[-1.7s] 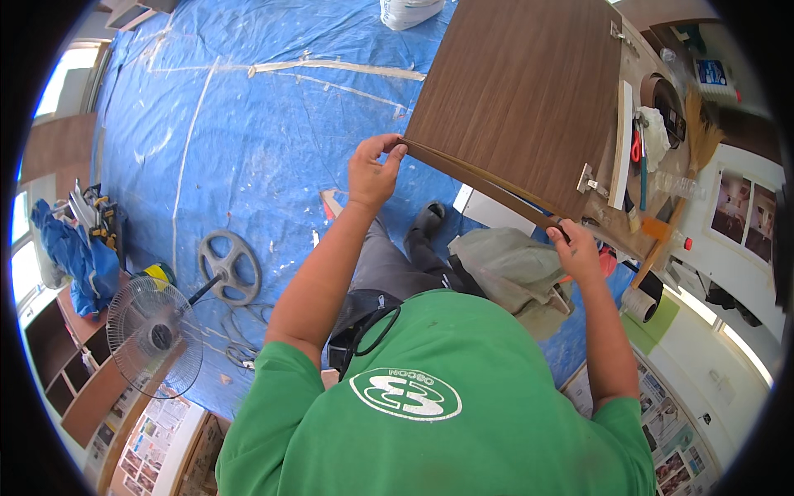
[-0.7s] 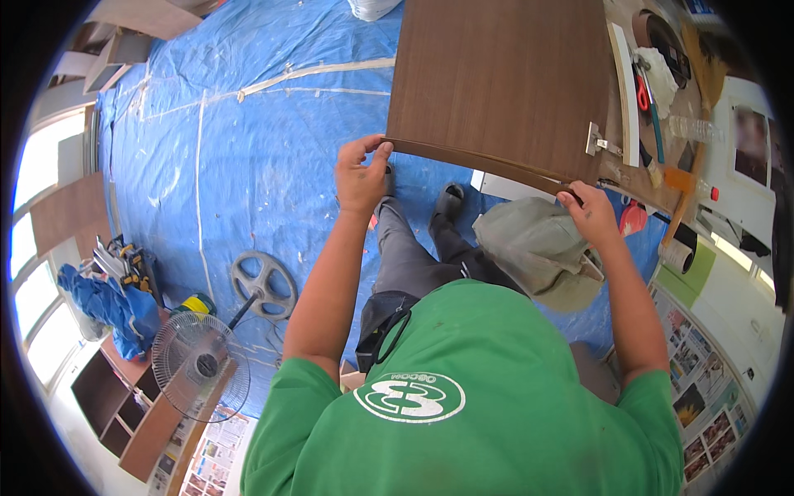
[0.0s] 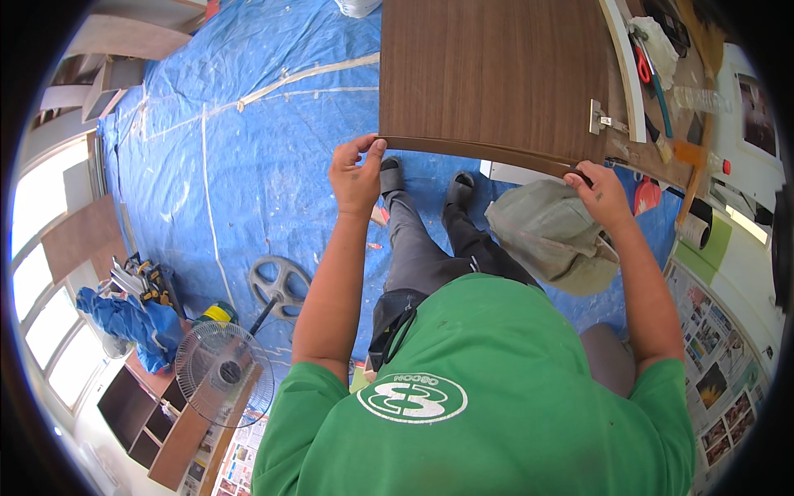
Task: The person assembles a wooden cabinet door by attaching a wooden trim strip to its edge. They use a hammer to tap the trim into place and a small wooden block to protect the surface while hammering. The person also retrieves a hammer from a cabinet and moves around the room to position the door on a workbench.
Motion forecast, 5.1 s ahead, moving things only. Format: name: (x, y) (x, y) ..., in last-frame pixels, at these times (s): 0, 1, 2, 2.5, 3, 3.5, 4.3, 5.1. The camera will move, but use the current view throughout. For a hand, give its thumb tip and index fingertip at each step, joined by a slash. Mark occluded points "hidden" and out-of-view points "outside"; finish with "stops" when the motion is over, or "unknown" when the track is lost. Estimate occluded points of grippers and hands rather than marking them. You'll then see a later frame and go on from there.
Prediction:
left hand: (381, 141)/(374, 136) (380, 142)/(373, 138) (375, 144)/(369, 141) (372, 145)/(365, 141) (369, 145)/(363, 141) (368, 146)/(363, 142) (363, 146)/(358, 144) (359, 146)/(354, 142)
right hand: (568, 178)/(579, 175) (568, 171)/(585, 172) (573, 169)/(580, 172) (571, 168)/(579, 175) (570, 168)/(579, 173) (569, 167)/(583, 178) (583, 173)/(592, 176) (583, 172)/(590, 175)

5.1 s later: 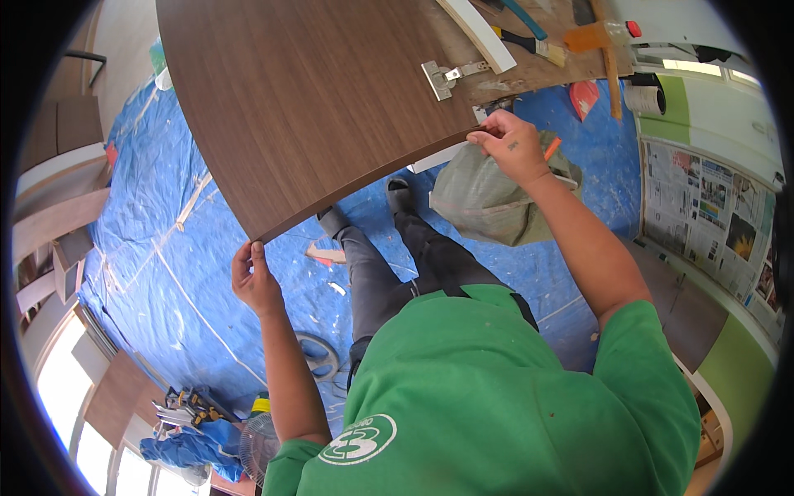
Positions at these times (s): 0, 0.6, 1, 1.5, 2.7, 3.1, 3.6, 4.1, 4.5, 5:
brown wood-grain trim strip: (366, 179) (364, 178) (364, 176) (361, 186) (361, 186) (356, 191) (356, 194) (365, 192) stops
left hand: (255, 244)/(252, 241) (255, 245)/(252, 241) (258, 240)/(255, 238) (272, 235)/(259, 233) (321, 244)/(314, 238) (314, 213)/(322, 209) (303, 225)/(308, 216) (278, 244)/(269, 232) (302, 229)/(279, 175) (369, 186)/(336, 125)
right hand: (470, 136)/(481, 133) (472, 132)/(478, 131) (472, 129)/(480, 137) (441, 168)/(457, 173) (337, 183)/(320, 146) (313, 146)/(287, 118) (318, 146)/(292, 117) (323, 135)/(296, 118) (327, 119)/(303, 111) (311, 112)/(308, 104)

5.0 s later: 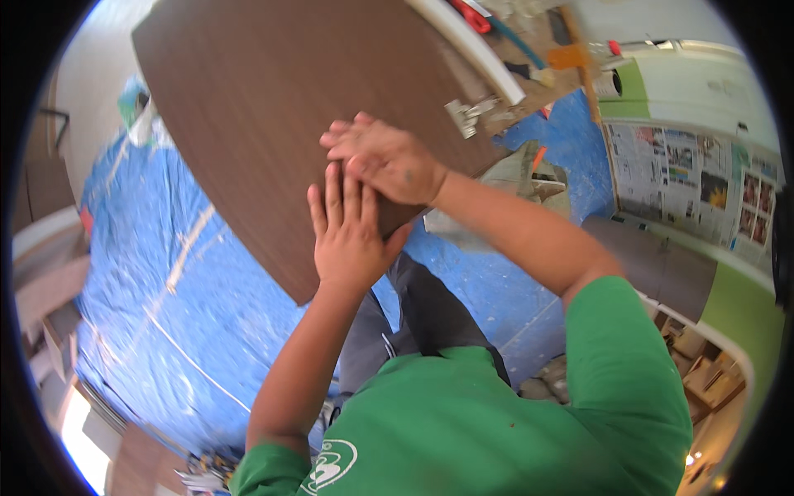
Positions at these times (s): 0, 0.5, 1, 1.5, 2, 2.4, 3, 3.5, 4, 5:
white-faced plywood block: (471, 45) (471, 45) (432, 25) (506, 123) (459, 308) (445, 272) (403, 260) (398, 257) (406, 244) (463, 201)
left hand: (403, 228)/(365, 172) (441, 190)/(427, 134) unknown
right hand: (350, 163)/(336, 153) (460, 97)/(453, 97) (434, 43)/(448, 31) (515, 131)/(496, 132) (475, 297)/(470, 278) (487, 255)/(474, 239) (439, 237)/(444, 233) (420, 229)/(434, 233) (408, 233)/(414, 236) (493, 167)/(490, 179)

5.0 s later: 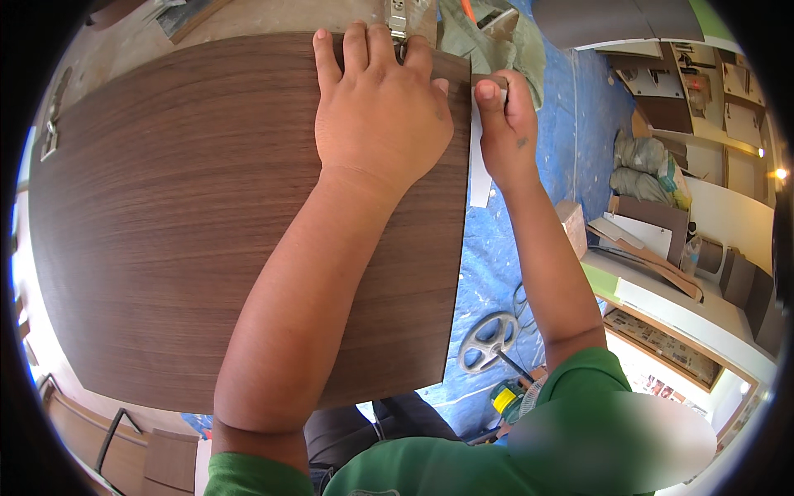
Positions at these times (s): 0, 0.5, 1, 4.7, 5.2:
white-faced plywood block: (481, 143) (483, 126) (478, 151) (462, 341) (477, 383)
right hand: (481, 82)/(480, 90) (486, 41)/(484, 53) (488, 69)/(480, 74) (459, 344)/(467, 325) (488, 388)/(469, 370)

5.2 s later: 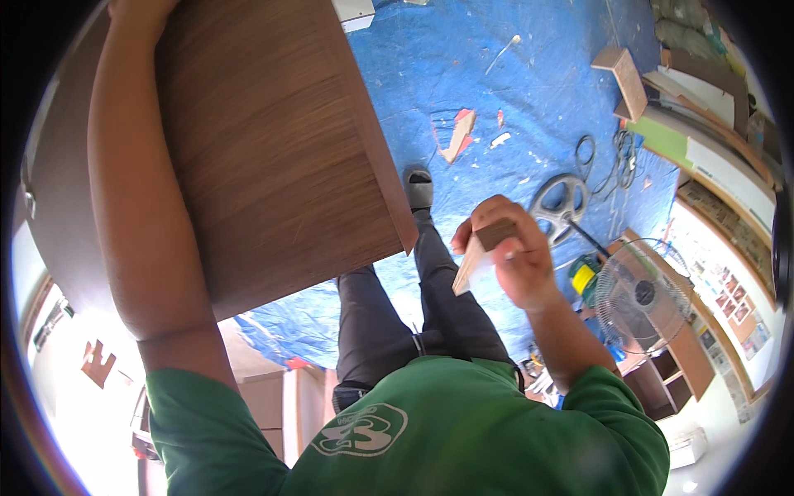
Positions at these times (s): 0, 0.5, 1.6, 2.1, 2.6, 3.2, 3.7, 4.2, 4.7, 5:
white-faced plywood block: (481, 252) (496, 320) (439, 205) (427, 227) (434, 233) (401, 157) (356, 43) (430, 210) (403, 236) (380, 226)
right hand: (494, 259)/(470, 231) (368, 486)/(346, 456) (448, 218)/(430, 190) (415, 253)/(426, 224) (435, 260)/(429, 221) (377, 183)/(406, 150) (330, 71)/(370, 59) (431, 235)/(436, 227) (404, 270)/(409, 227) (375, 260)/(390, 217)

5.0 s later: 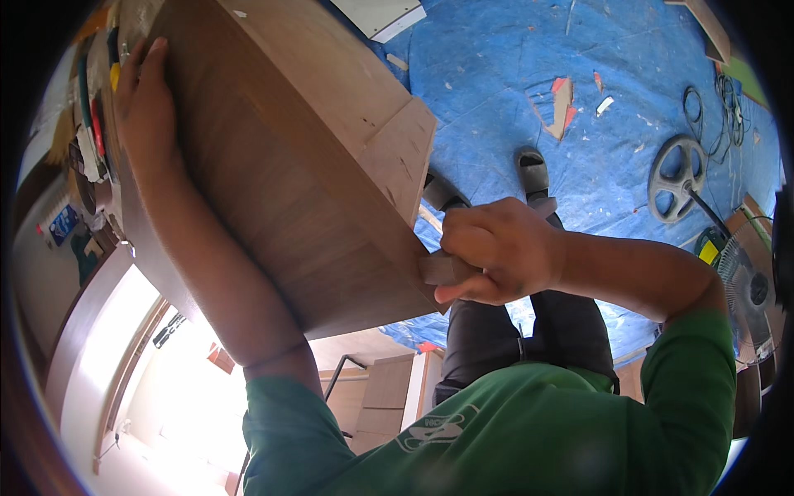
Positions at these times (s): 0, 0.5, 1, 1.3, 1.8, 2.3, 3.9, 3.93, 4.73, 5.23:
white-faced plywood block: (447, 269) (444, 249) (365, 128) (303, 51) (311, 40) (300, 14) outside outside outside (318, 41)
left hand: (161, 39)/(143, 39) (170, 38)/(148, 40) (177, 37)/(154, 38) (180, 39)/(157, 40) (185, 37)/(157, 37) (182, 38)/(159, 38) (186, 34)/(158, 38) (185, 33)/(157, 37) (173, 28)/(150, 35) (180, 28)/(154, 30)
right hand: (443, 305)/(458, 256) (431, 289)/(452, 238) (347, 161)/(388, 131) (275, 76)/(339, 65) (258, 31)/(324, 35) outside outside outside outside (225, 9)/(284, 3)

